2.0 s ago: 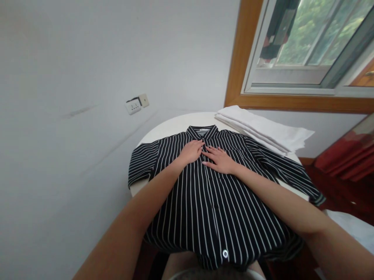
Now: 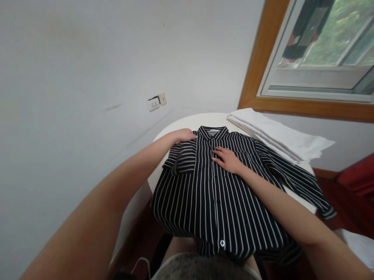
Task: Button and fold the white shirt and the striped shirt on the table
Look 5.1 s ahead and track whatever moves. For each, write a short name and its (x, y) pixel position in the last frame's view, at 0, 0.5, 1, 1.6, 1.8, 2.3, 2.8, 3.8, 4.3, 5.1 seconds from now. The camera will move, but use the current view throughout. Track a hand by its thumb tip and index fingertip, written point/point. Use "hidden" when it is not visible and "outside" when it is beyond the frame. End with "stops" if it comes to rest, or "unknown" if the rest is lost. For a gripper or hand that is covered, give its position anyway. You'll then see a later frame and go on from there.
left hand: (197, 138)/(193, 143) (193, 136)/(195, 133) (173, 139)/(176, 137) (179, 140)/(176, 142) (178, 139)/(175, 141) (178, 139)/(176, 141) (188, 137)/(188, 135) (216, 153)/(216, 148) stops
right hand: (213, 159)/(213, 152) (213, 159)/(212, 151) (204, 165)/(199, 155) (217, 166)/(209, 159) (223, 166)/(215, 163) (225, 156)/(218, 156) (208, 177)/(204, 161) (266, 145)/(265, 146) (272, 152)/(273, 151) (237, 145)/(238, 145)

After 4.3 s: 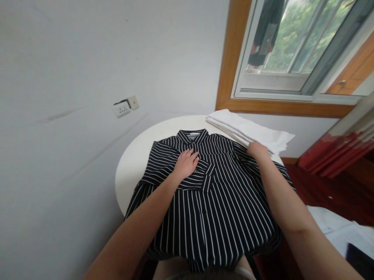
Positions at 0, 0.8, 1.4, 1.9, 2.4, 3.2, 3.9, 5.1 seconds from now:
left hand: (198, 158)/(198, 153) (198, 158)/(198, 153) (199, 158)/(198, 152) (198, 157)/(198, 152) (194, 155)/(192, 162) (194, 166)/(189, 167) (190, 160)/(184, 163) (194, 167)/(182, 169)
right hand: (250, 149)/(250, 148) (219, 147)/(219, 147) (248, 161)/(250, 161) (219, 147)/(223, 152) (215, 143)/(213, 145) (222, 142)/(222, 143) (229, 137)/(230, 136) (203, 173)/(203, 160)

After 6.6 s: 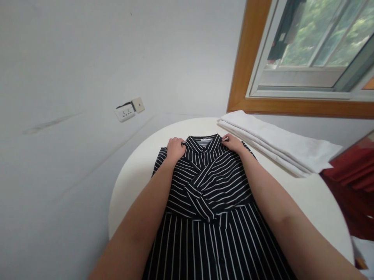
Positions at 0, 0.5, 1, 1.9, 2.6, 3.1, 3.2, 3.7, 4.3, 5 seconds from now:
black shirt with white stripes: (212, 210) (210, 205) (210, 202) (212, 196) (218, 221) (222, 231) (222, 233) (221, 229) (221, 221) (217, 213)
left hand: (182, 145)/(184, 143) (191, 140)/(184, 142) (191, 141)/(187, 141) (193, 125)/(189, 123) (187, 189)/(184, 187) (181, 201)/(191, 197) (178, 209)/(189, 205) (199, 186)/(206, 174) (191, 176)/(192, 162) (188, 160)/(189, 149)
right hand: (222, 142)/(222, 139) (215, 139)/(218, 138) (216, 135)/(217, 133) (221, 125)/(218, 123) (247, 188)/(241, 186) (257, 204)/(239, 198) (261, 218)/(241, 207) (238, 177)/(235, 162) (235, 171)/(234, 157) (228, 154)/(227, 144)

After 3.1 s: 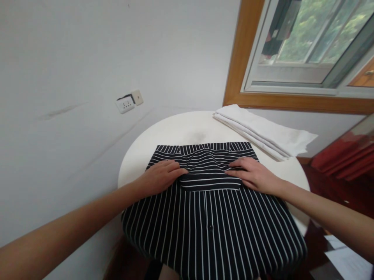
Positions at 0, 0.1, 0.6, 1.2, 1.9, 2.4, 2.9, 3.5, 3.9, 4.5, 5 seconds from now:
black shirt with white stripes: (210, 198) (211, 199) (211, 200) (212, 197) (209, 192) (211, 195) (209, 194) (210, 193) (210, 197) (210, 195) (204, 192)
left hand: (178, 177)/(186, 175) (176, 183)/(185, 180) (193, 166)/(199, 157) (186, 161)/(188, 149) (184, 148)/(185, 139) (189, 174)/(191, 159) (175, 159)/(178, 157) (171, 162)/(173, 163) (168, 173)/(171, 174) (183, 149)/(180, 142) (182, 144)/(179, 137)
right hand: (239, 179)/(226, 174) (241, 188)/(227, 181) (227, 160)/(225, 149) (226, 157)/(226, 145) (220, 143)/(220, 135) (227, 172)/(221, 157) (229, 154)/(225, 152) (233, 158)/(230, 157) (228, 166)/(225, 168) (218, 144)/(221, 136) (215, 138)/(218, 132)

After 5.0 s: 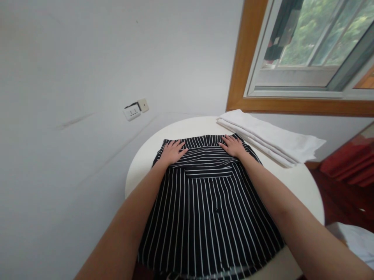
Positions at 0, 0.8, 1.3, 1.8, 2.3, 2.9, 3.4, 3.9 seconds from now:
black shirt with white stripes: (209, 198) (210, 193) (210, 194) (208, 180) (208, 163) (206, 151) (203, 149) (201, 150)
left hand: (187, 149)/(184, 142) (190, 165)/(191, 160) (195, 268)/(201, 236) (165, 212)/(178, 207) (149, 149)/(150, 151) (164, 142)/(161, 145) (163, 141)/(159, 143) (166, 145)/(155, 144)
right hand: (220, 144)/(222, 137) (225, 155)/(219, 148) (272, 244)/(250, 221) (276, 209)/(255, 201) (269, 153)/(262, 152) (242, 137)/(245, 141) (240, 134)/(241, 135) (240, 144)/(243, 144)

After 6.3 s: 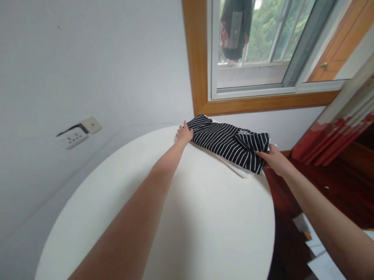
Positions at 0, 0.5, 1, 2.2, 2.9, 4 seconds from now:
black shirt with white stripes: (227, 142) (223, 143) (221, 149) (221, 149) (221, 149) (195, 174)
left hand: (192, 129)/(185, 121) (183, 159)/(181, 148) (169, 203)/(168, 186) (169, 202)/(168, 186) (168, 202)/(168, 187) (154, 190)/(157, 179)
right hand: (256, 151)/(262, 142) (233, 149)/(237, 142) (185, 194)/(188, 181) (186, 194)/(188, 182) (201, 169)/(204, 161) (181, 183)/(186, 186)

